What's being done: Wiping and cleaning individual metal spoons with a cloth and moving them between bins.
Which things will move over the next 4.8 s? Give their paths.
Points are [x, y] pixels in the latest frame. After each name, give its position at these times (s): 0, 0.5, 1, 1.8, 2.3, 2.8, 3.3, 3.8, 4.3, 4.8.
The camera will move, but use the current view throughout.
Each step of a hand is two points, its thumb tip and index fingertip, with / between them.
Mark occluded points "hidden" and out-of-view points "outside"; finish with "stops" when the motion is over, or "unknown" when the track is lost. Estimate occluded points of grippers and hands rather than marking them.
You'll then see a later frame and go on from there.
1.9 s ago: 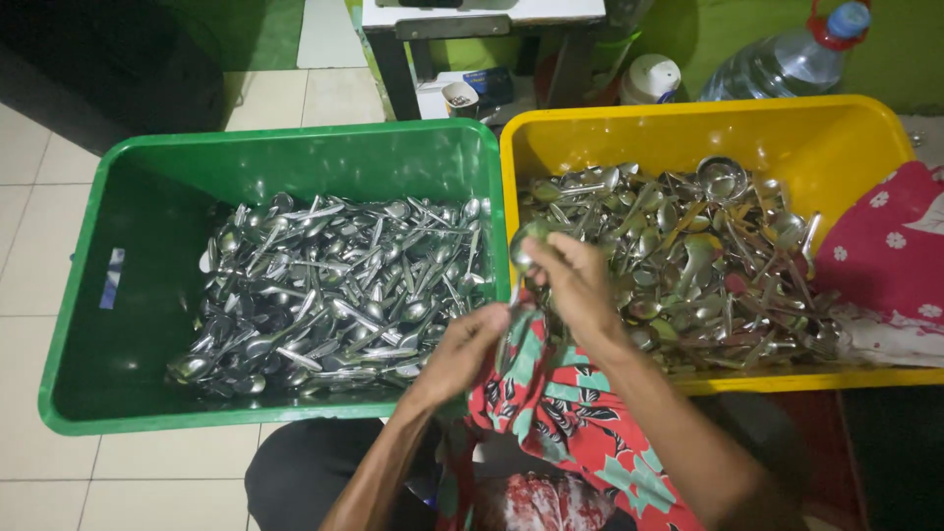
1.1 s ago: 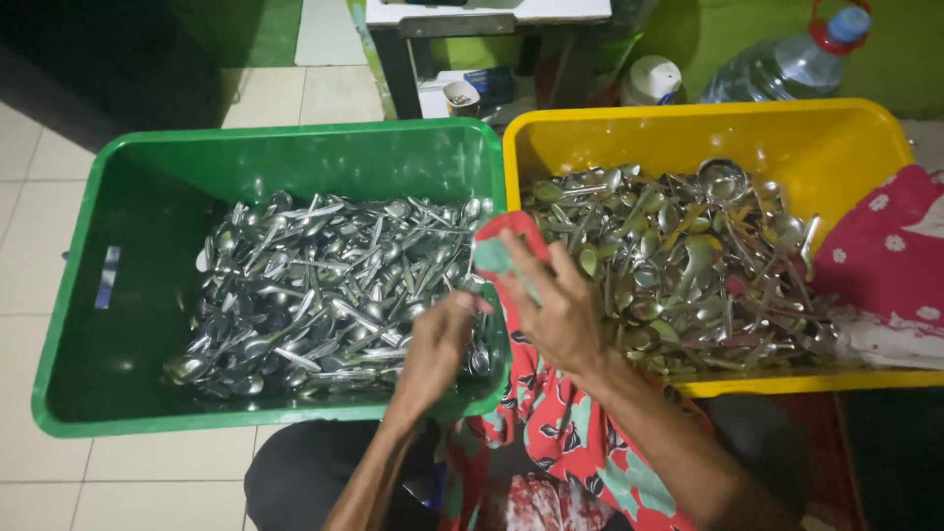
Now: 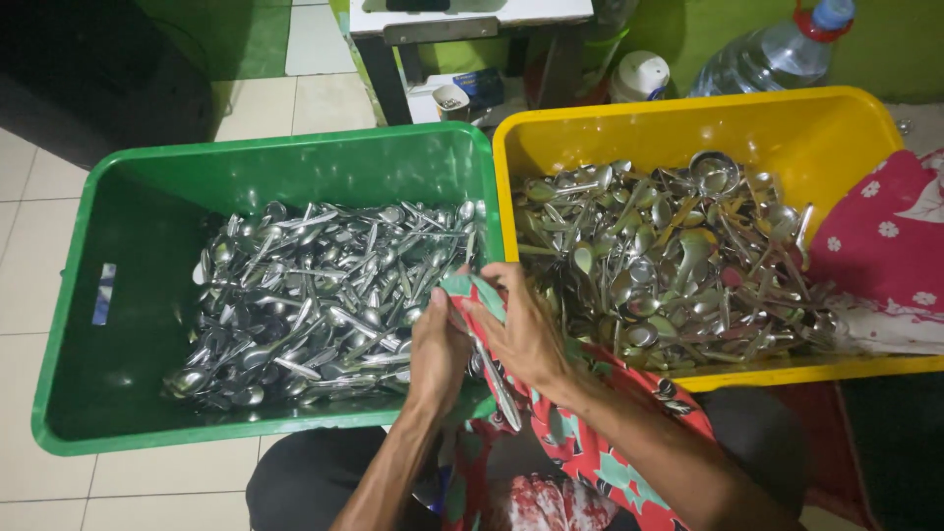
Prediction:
red and teal floral cloth: [568, 420] [576, 421] [564, 410] [583, 380] [583, 391] [579, 391] [577, 386] [576, 387] [565, 384] [542, 411]
metal spoon: [490, 369] [472, 348] [435, 317] [397, 309] hidden hidden hidden hidden hidden hidden
metal spoon: hidden hidden hidden hidden hidden hidden hidden hidden [394, 241] [449, 274]
left hand: [439, 289]/[466, 268] [434, 287]/[454, 264] [374, 266]/[410, 258] [335, 252]/[369, 252] [437, 197]/[438, 180] [380, 291]/[374, 293] [380, 272]/[372, 275] [387, 292]/[384, 291] [383, 281]/[402, 283] [434, 305]/[454, 318]
right hand: [471, 301]/[483, 270] [480, 293]/[466, 266] [493, 282]/[483, 271] [448, 370]/[462, 384] [442, 394]/[441, 384] [433, 380]/[426, 360] [434, 378]/[423, 358] [437, 378]/[425, 351] [587, 261]/[573, 211] [482, 267]/[479, 239]

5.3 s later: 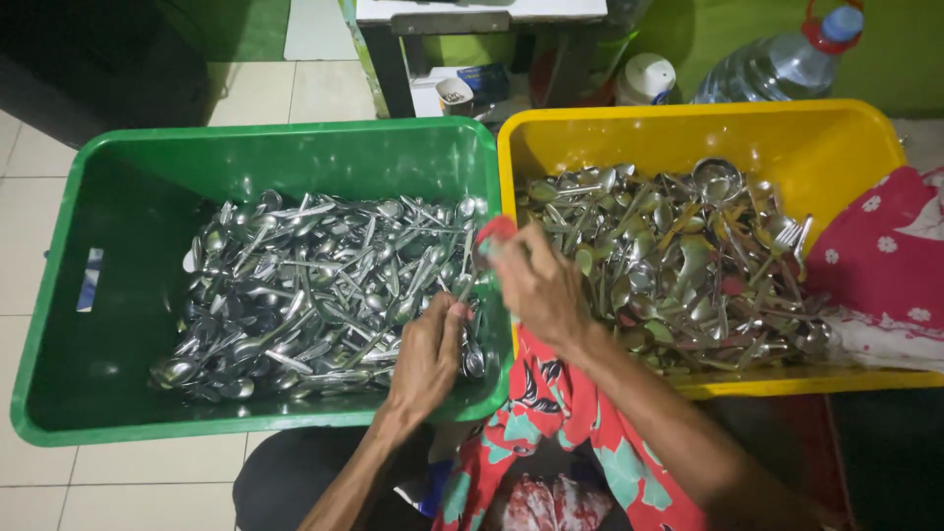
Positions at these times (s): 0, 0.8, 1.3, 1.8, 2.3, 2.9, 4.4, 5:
red and teal floral cloth: [558, 406] [557, 398] [557, 417] [568, 396] [550, 383] [547, 400] [539, 401] [540, 409]
metal spoon: [472, 280] [473, 274] [482, 276] [510, 294] [451, 253] [482, 267] [494, 254] [485, 257]
left hand: [455, 311]/[470, 325] [453, 309]/[469, 324] [465, 311]/[470, 324] [481, 334]/[479, 336] [449, 294]/[466, 303] [491, 312]/[482, 280] [450, 311]/[470, 336] [498, 348]/[511, 338]
right hand: [495, 256]/[502, 252] [543, 235]/[532, 214] [493, 273]/[478, 260] [553, 229]/[541, 222] [532, 245]/[514, 237] [482, 291]/[481, 281] [502, 291]/[502, 284] [493, 303]/[497, 297]

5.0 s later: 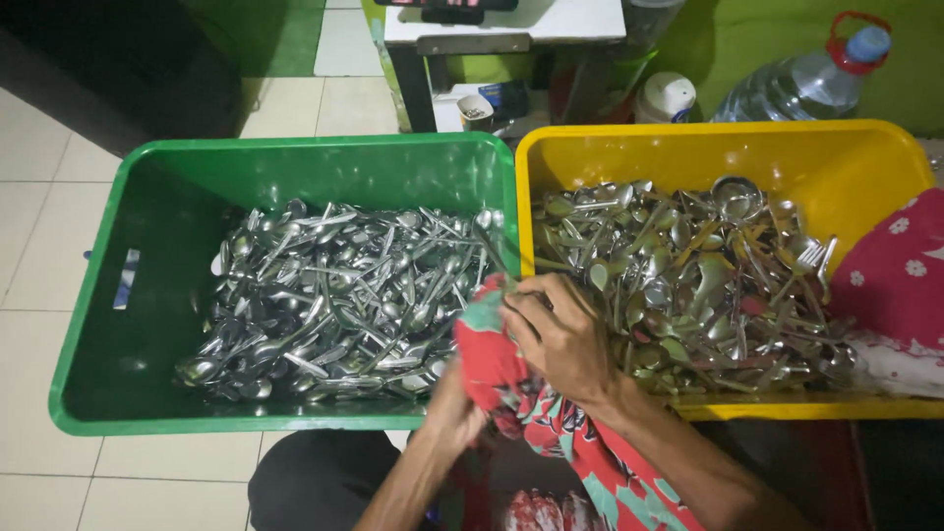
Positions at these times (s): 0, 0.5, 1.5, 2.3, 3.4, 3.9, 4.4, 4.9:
red and teal floral cloth: [549, 416] [519, 430] [480, 375] [548, 433] [591, 448] [623, 470] [583, 512] [649, 444]
metal spoon: [499, 263] [495, 305] [470, 375] [524, 340] [394, 270] [405, 280] [451, 343] [409, 283]
left hand: [508, 353]/[522, 344] [498, 346]/[513, 346] [474, 361]/[488, 376] [467, 380]/[486, 364] [401, 308]/[434, 315] [408, 318]/[441, 325] [458, 382]/[494, 395] [477, 394]/[425, 417]
right hand: [504, 307]/[508, 302] [495, 315]/[499, 310] [479, 435]/[494, 435] [529, 295]/[531, 306] [481, 481]/[484, 481] [592, 413]/[607, 405] [553, 461]/[524, 435] [673, 343]/[657, 339]

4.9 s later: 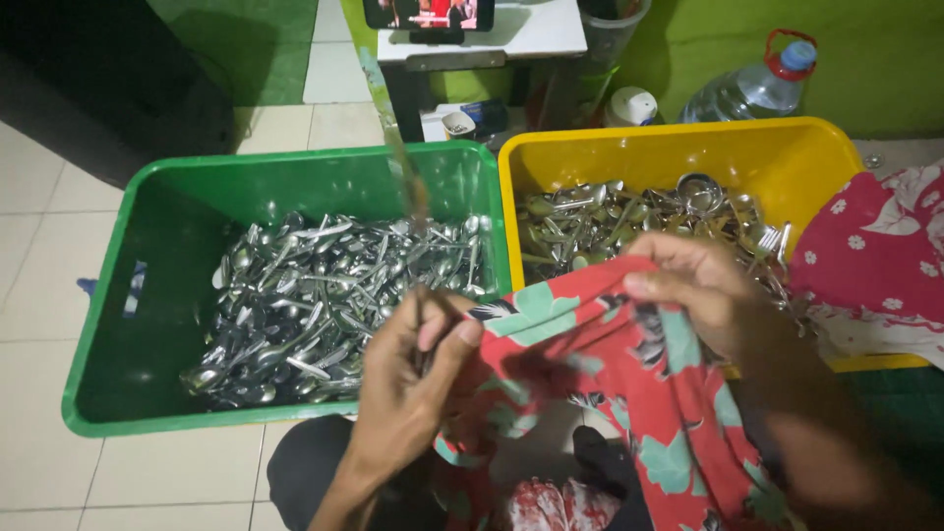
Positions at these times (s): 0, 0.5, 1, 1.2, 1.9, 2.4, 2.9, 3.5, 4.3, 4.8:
red and teal floral cloth: [619, 369] [607, 370] [548, 388] [555, 382] [554, 402] [535, 394] [538, 388] [545, 391] [524, 390] [539, 368]
metal spoon: [417, 243] [400, 177] [463, 288] [480, 293] [493, 243] hidden hidden hidden hidden hidden
metal spoon: hidden hidden hidden hidden hidden hidden hidden hidden [399, 281] [431, 301]
left hand: [477, 333]/[434, 353] [431, 245]/[438, 276] [447, 313]/[478, 328] [454, 322]/[480, 342] [513, 304]/[513, 284] [371, 283]/[366, 266] [326, 321]/[316, 321] [304, 282]/[299, 280] [374, 283]/[382, 279] [368, 287]/[382, 292]
right hand: [637, 294]/[624, 292] [627, 301]/[614, 241] [484, 272]/[475, 239] [503, 243]/[497, 220] [503, 321]/[496, 321] [485, 288]/[488, 282] [475, 297]/[489, 292] [488, 295]/[480, 276] [420, 260]/[415, 240] [492, 236]/[488, 226]

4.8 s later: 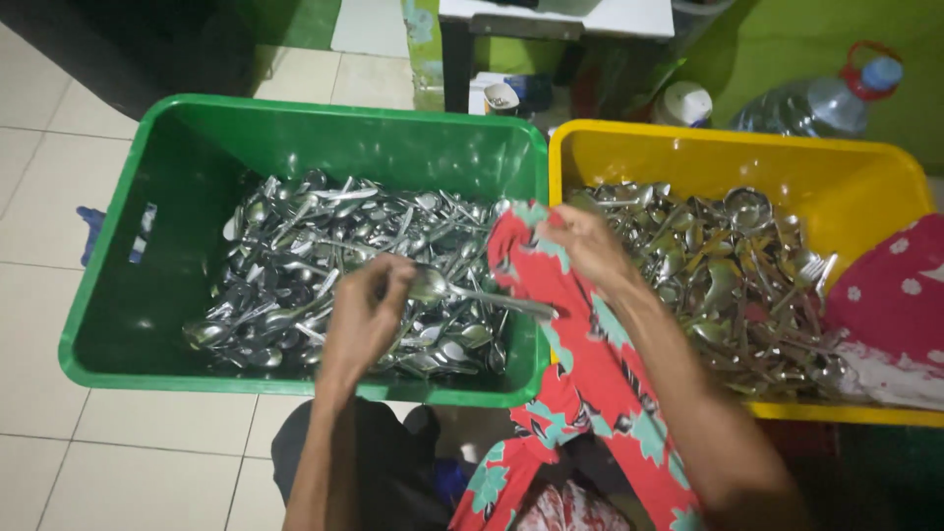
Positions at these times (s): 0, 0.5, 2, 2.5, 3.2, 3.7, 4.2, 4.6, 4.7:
red and teal floral cloth: [575, 376] [559, 398] [561, 409] [539, 410] [556, 393] [569, 379] [562, 376] stops
metal spoon: [475, 295] [461, 289] [529, 232] [469, 263] [463, 253] [467, 258] stops
left hand: [409, 272]/[422, 279] [425, 269]/[433, 268] [544, 333]/[526, 309] [478, 270]/[508, 276] [447, 270]/[482, 277] [458, 268]/[480, 286] [463, 273]/[481, 299] [461, 278]/[484, 296] [454, 278]/[478, 290]
right hand: [541, 229]/[537, 216] [470, 294]/[475, 280] [548, 266]/[533, 266] [495, 310]/[513, 296] unknown

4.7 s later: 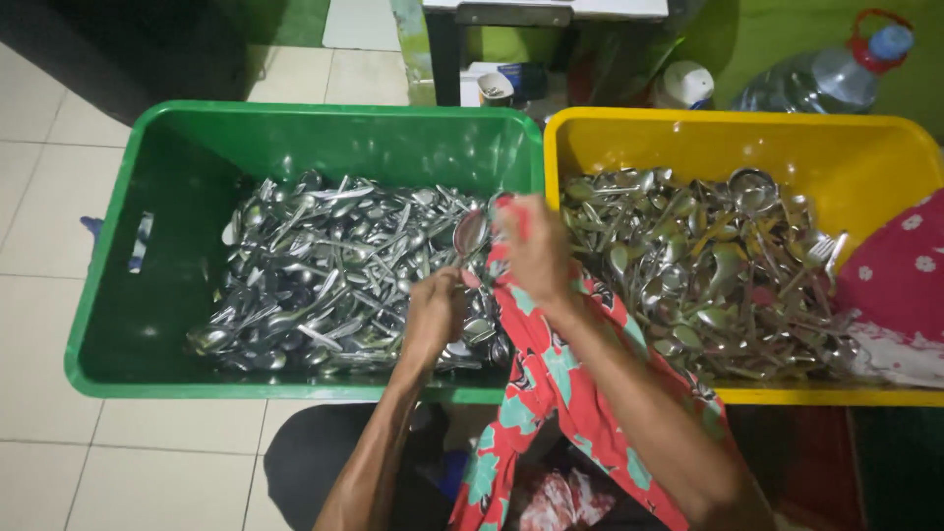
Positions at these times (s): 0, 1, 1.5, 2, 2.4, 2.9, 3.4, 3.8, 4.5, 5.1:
metal spoon: [463, 258] [470, 270] [487, 269] [483, 260] [538, 315] [511, 293] [523, 284] [522, 294] [629, 192] [618, 205]
left hand: [449, 276]/[474, 288] [475, 291]/[482, 294] [476, 295]/[480, 299] [477, 280]/[496, 294] [460, 250]/[467, 237] [497, 267]/[489, 264] [479, 265]/[469, 267] [458, 268]/[474, 280] [494, 306]/[512, 313] [465, 315]/[476, 298]
right hand: [501, 213]/[507, 208] [483, 250]/[467, 236] [508, 221]/[496, 209] [541, 208]/[525, 195] [523, 226]/[521, 226] [503, 305]/[510, 246] [536, 298]/[553, 280] [537, 316]/[533, 294] [636, 208]/[624, 206] [630, 208]/[620, 206]

